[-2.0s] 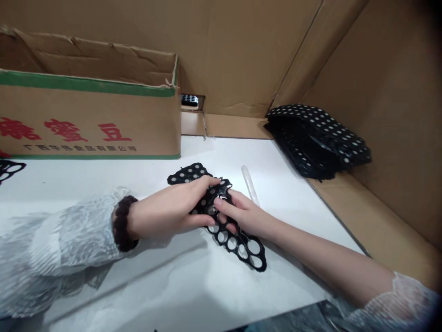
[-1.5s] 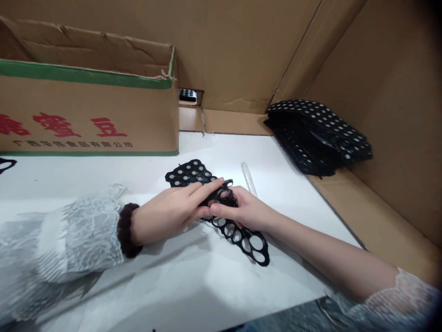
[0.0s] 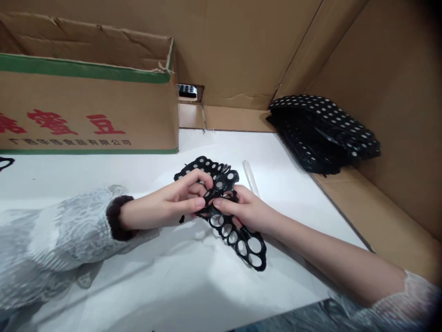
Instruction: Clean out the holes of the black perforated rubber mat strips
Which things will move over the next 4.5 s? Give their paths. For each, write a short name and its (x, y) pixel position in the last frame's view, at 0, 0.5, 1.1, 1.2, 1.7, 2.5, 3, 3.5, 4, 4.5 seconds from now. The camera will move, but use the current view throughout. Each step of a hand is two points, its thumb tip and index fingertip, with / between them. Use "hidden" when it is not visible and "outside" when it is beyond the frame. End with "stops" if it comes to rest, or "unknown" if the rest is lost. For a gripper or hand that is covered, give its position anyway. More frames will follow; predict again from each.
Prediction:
black perforated rubber strip: (221, 203) (222, 201) (222, 202) (222, 202) (224, 206) (223, 203) (223, 208) (227, 196) (225, 202) (225, 205)
small black rubber rings: hidden hidden (181, 159) (180, 162) hidden hidden hidden (168, 140) hidden hidden
left hand: (205, 198)/(213, 193) (208, 200)/(208, 196) (178, 157)/(184, 159) (178, 163)/(184, 161) (202, 204)/(204, 199) (201, 197)/(210, 198) (204, 190)/(205, 196) (167, 136)/(165, 136) (220, 174)/(220, 172) (222, 187)/(222, 181)
right hand: (212, 201)/(219, 207) (211, 208)/(212, 207) (217, 195)/(211, 202) (218, 193)/(212, 205) (217, 196)/(225, 211) (211, 205)/(205, 211) (219, 184)/(215, 208) (237, 169)/(240, 179) (225, 179)/(230, 189) (224, 184)/(228, 193)

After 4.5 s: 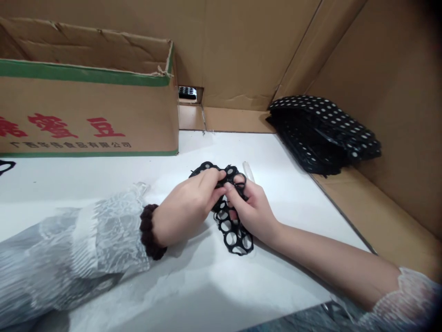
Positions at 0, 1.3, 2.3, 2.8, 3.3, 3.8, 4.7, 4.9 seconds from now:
black perforated rubber strip: (227, 207) (224, 212) (223, 213) (220, 210) (215, 211) (220, 211) (208, 204) (202, 197)
left hand: (223, 189)/(224, 183) (223, 181)/(228, 174) (218, 193)/(226, 185) (167, 120)/(179, 120) unknown
right hand: (225, 185)/(229, 194) (219, 190)/(224, 202) (220, 199)/(222, 205) (224, 192)/(218, 195) (221, 213)/(210, 206) (228, 203)/(217, 199) (220, 188)/(220, 192) (227, 174)/(224, 184)

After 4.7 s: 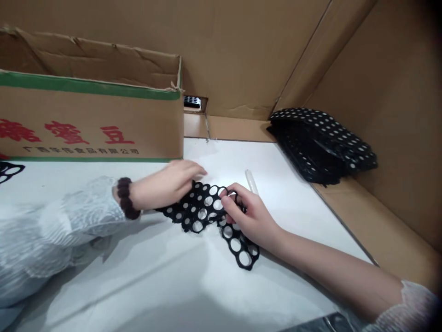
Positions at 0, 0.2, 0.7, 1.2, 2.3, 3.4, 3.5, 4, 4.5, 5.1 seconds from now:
black perforated rubber strip: (211, 212) (205, 205) (202, 210) (196, 221) (200, 222) (200, 217) (200, 210) (199, 211) (198, 209) (199, 215)
left hand: (189, 178)/(201, 176) (193, 184)/(202, 186) (191, 188)/(199, 190) (205, 195)/(198, 199) (199, 211)/(208, 200) (191, 208)/(208, 198) (199, 216)/(209, 198) (200, 221)/(211, 196) (203, 225)/(211, 185) (193, 222)/(214, 188)
right hand: (223, 197)/(222, 200) (230, 183)/(227, 192) (248, 172)/(247, 166) (206, 206)/(215, 212) (210, 204)/(220, 212) (211, 220)/(225, 216) (210, 219)/(224, 215) (207, 217)/(221, 216) (201, 221)/(217, 219) (203, 220)/(214, 226)

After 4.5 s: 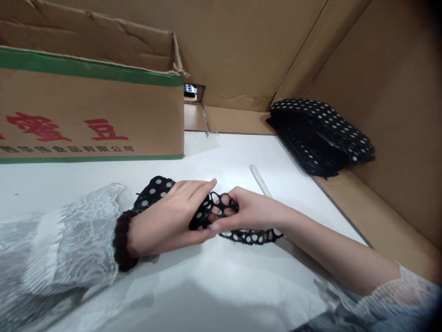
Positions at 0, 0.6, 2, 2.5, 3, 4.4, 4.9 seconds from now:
black perforated rubber strip: (207, 213) (210, 221) (214, 220) (213, 218) (213, 218) (219, 229) (217, 230)
left hand: (215, 230)/(220, 185) (203, 228)/(224, 190) (206, 212)/(207, 194) (207, 203)/(202, 201) (198, 196)/(192, 196) (198, 193)/(198, 192) (210, 230)/(210, 216)
right hand: (214, 228)/(229, 222) (216, 226)/(227, 231) (213, 194)/(210, 198) (212, 191)/(210, 198) (210, 190)/(212, 197) (218, 221)/(212, 215) (212, 222)/(213, 218)

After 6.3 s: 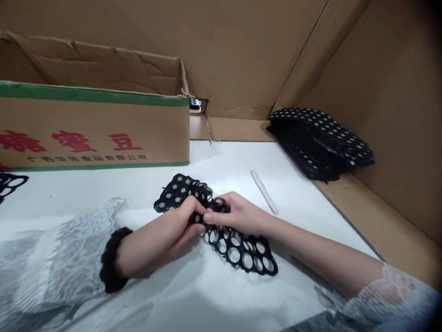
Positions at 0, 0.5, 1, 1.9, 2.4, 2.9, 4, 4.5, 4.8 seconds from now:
black perforated rubber strip: (215, 226) (218, 225) (218, 221) (211, 166) (181, 158) (249, 119) (251, 128) (247, 118) (247, 130)
left hand: (203, 226)/(205, 220) (135, 157)/(149, 142) unknown
right hand: (205, 224)/(220, 222) (213, 220)/(214, 221) (212, 199)/(217, 207) (205, 124)/(210, 153) (167, 83)/(168, 119) unknown

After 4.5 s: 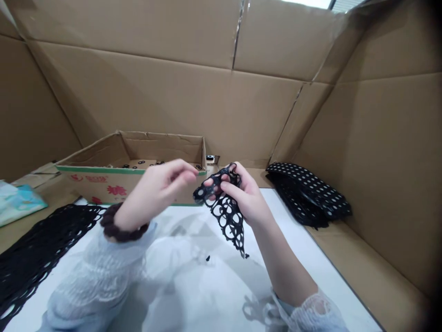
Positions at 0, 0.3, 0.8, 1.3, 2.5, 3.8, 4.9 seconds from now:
black perforated rubber strip: (225, 201) (225, 205) (227, 204) (228, 212) (218, 224) (204, 218) (185, 195)
left hand: (193, 173)/(195, 170) (210, 192)/(211, 180) (208, 192)/(215, 184) (142, 148)/(146, 145) (200, 181)/(202, 181) (205, 189)/(204, 187) (190, 175)/(192, 175)
right hand: (221, 182)/(228, 180) (218, 182)/(226, 178) (217, 184)/(227, 177) (214, 186)/(220, 185) (208, 189)/(209, 197) (210, 191)/(218, 193) (215, 186)/(224, 194)

